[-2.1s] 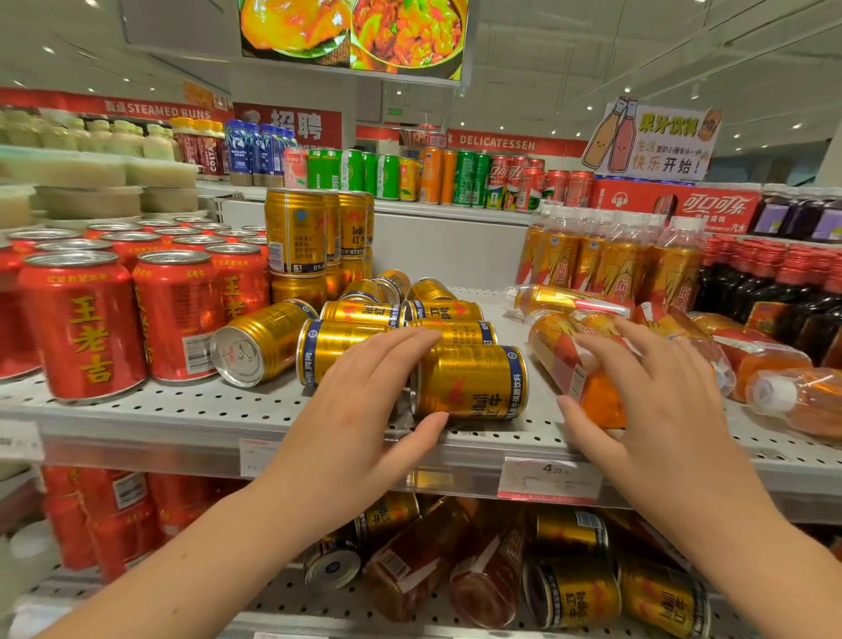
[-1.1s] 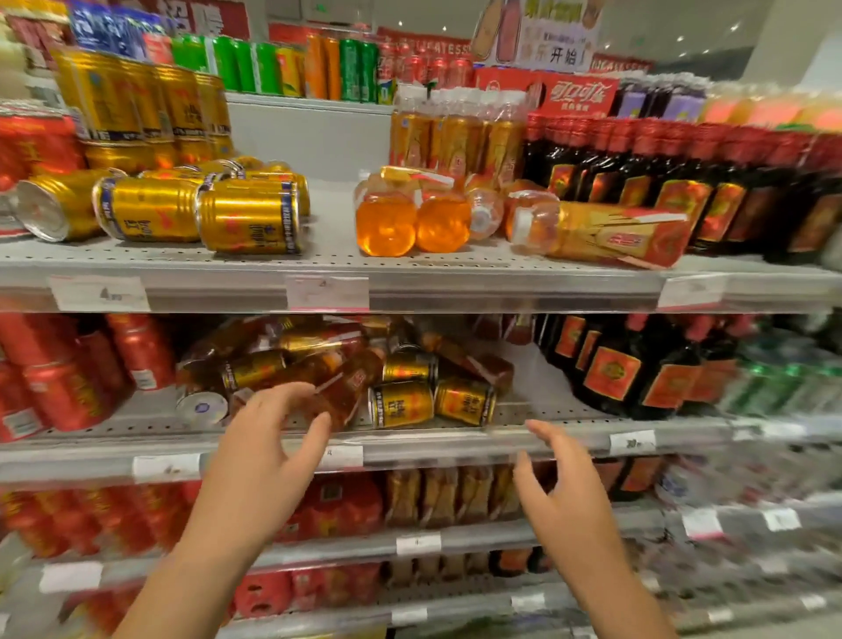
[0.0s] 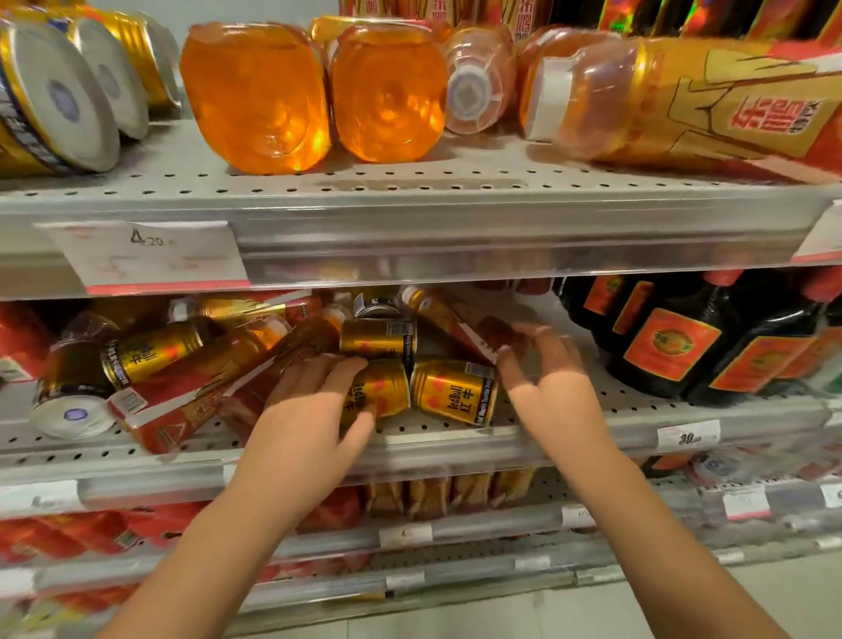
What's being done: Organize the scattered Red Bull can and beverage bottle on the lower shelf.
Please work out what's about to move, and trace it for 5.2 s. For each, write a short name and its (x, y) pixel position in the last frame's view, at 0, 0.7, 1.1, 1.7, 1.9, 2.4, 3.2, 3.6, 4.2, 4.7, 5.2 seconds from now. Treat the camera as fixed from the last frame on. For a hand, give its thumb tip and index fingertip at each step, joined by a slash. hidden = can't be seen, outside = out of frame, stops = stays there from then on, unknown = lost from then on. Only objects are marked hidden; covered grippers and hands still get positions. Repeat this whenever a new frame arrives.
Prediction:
gold Red Bull can: (374, 391) (376, 387) (377, 385) (384, 381) (383, 382) (383, 384) (149, 438) outside (0, 398) hidden hidden
gold Red Bull can: (454, 391) (454, 391) (454, 391) (486, 336) (482, 321) (477, 323) (321, 382) (161, 463) (16, 405) outside (11, 405)
orange drink bottle with red-gold label: (460, 324) (457, 320) (481, 321) (534, 315) (550, 313) stops
left hand: (372, 406)/(354, 377) (388, 408)/(362, 355) (385, 404)/(361, 346) (397, 398)/(366, 347) (394, 399)/(366, 344) (394, 411)/(364, 348) (174, 474)/(127, 404) outside outside outside outside
right hand: (502, 354)/(511, 324) (456, 347)/(477, 321) (482, 337)/(500, 326) (504, 338)/(505, 266) (474, 355)/(470, 293) (472, 346)/(478, 299) (313, 413)/(346, 341) (154, 509)/(170, 396) outside/(38, 361) outside (106, 415)/(132, 342)

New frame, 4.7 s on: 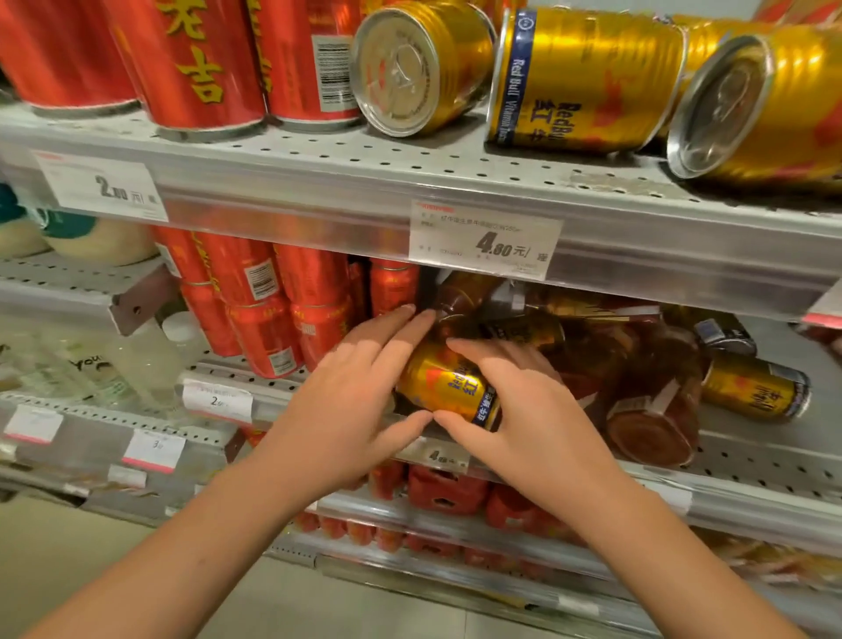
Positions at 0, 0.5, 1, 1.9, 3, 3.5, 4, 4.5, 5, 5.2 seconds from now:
gold Red Bull can: (450, 383) (483, 372) (487, 361) (530, 379) (568, 380) (566, 373) stops
gold Red Bull can: (754, 385) (754, 385) (754, 385) (754, 385) (754, 385) (754, 385) (757, 381) (841, 355) outside outside
orange drink bottle with red-gold label: (655, 399) (655, 399) (662, 428) (690, 389) outside outside outside stops
orange drink bottle with red-gold label: (585, 369) (585, 369) (585, 369) (638, 406) (719, 409) (710, 395) (678, 382) (704, 383) (797, 402) (803, 428)
left hand: (432, 416)/(428, 319) (476, 405)/(470, 323) (483, 392)/(471, 307) (527, 410)/(516, 329) (695, 453)/(648, 414) (725, 429)/(671, 384) (708, 425)/(644, 370) (758, 429)/(682, 358) outside/(803, 396) outside/(801, 342)
right hand: (436, 412)/(450, 346) (568, 405)/(573, 336) (557, 330)/(593, 341) (637, 330)/(693, 319) outside outside (763, 406)/(763, 335) (835, 383)/outside outside outside

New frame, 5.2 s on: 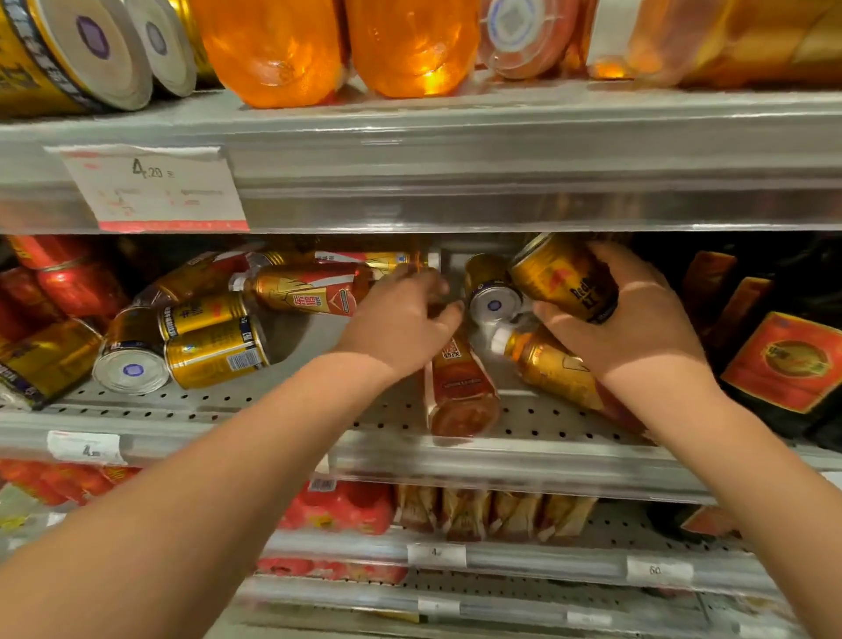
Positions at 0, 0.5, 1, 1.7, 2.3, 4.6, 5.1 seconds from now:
gold Red Bull can: (566, 277) (596, 282) (505, 279) (312, 334) (310, 329) (317, 330) (317, 330)
gold Red Bull can: (493, 290) (522, 291) (392, 275) (194, 392) (206, 376) (199, 397) (199, 397)
gold Red Bull can: hidden hidden hidden (224, 255) (224, 255) (282, 229) (311, 238)
orange drink bottle with red-gold label: (372, 261) (372, 261) (372, 261) (372, 261) (372, 261) (349, 253) (436, 251)
left hand: (464, 300)/(449, 285) (518, 300)/(515, 253) (406, 288)/(380, 235) (201, 394)/(193, 349) (211, 363)/(183, 345) (288, 237)/(281, 234) unknown
right hand: (539, 304)/(582, 240) (567, 312)/(607, 250) (477, 314)/(508, 242) (288, 361)/(295, 296) (292, 353)/(299, 289) (366, 287)/(368, 252) (442, 276)/(466, 253)

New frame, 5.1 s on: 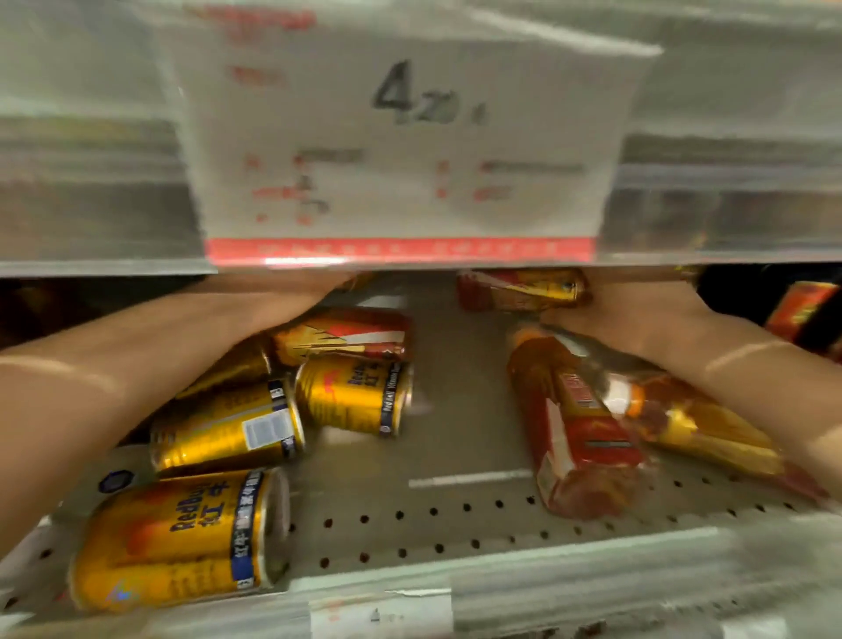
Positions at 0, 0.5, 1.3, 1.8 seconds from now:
gold Red Bull can: (355, 276) (461, 294) (471, 345) (479, 399)
orange drink bottle with red-gold label: (524, 289) (586, 306) (577, 310) (596, 299)
right hand: (534, 320)/(549, 290) (603, 328)/(620, 295) (558, 328)/(559, 292) (542, 360)/(514, 315)

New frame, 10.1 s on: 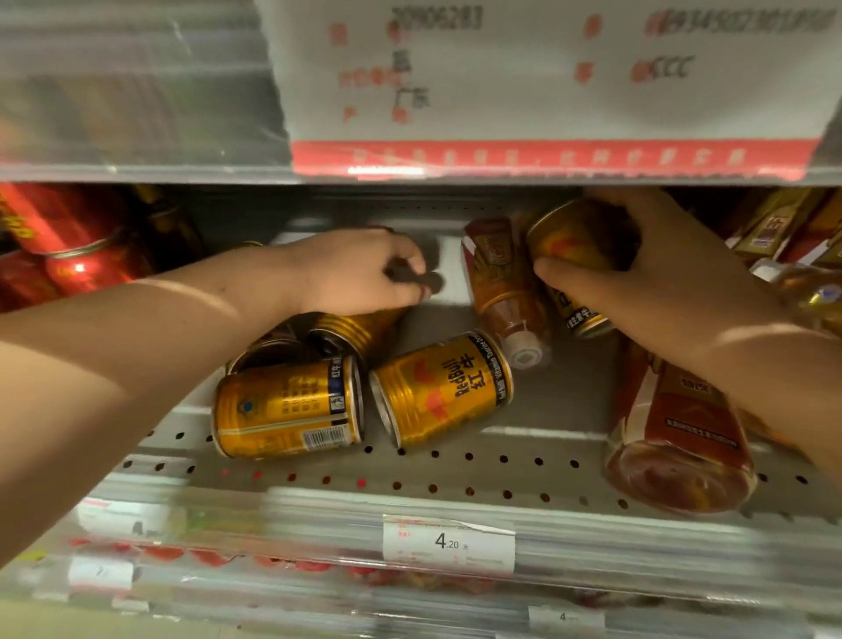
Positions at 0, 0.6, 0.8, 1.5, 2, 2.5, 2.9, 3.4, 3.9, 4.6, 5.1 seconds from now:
gold Red Bull can: (355, 329) (312, 325) (308, 327) (297, 319) (299, 312) (306, 312) (308, 308) (306, 305) (295, 293) (271, 318) (271, 318)
gold Red Bull can: (289, 407) (289, 407) (289, 407) (289, 407) (289, 407) (289, 407) (289, 407) (289, 407) (289, 407) (273, 452) (187, 452)
gold Red Bull can: (581, 264) (422, 248) (420, 257) (407, 304) (406, 301) (391, 284) (400, 289) (383, 278) (381, 273) (392, 280) (392, 280)
left hand: (435, 286)/(429, 272) (359, 279)/(360, 277) (351, 286)/(371, 265) (339, 317)/(355, 293) (332, 302)/(346, 282) (332, 303)/(359, 281) (341, 300)/(357, 277) (331, 296)/(346, 275) (327, 284)/(337, 269) (298, 446)/(302, 370) (387, 448)/(398, 448)
right hand: (539, 259)/(579, 184) (381, 251)/(407, 234) (384, 269)/(401, 221) (378, 262)/(386, 260) (394, 270)/(401, 254) (408, 277)/(366, 253) (421, 272)/(369, 265) (379, 257)/(370, 244) (399, 289)/(387, 275) (383, 351)/(380, 315) (455, 441)/(443, 380)

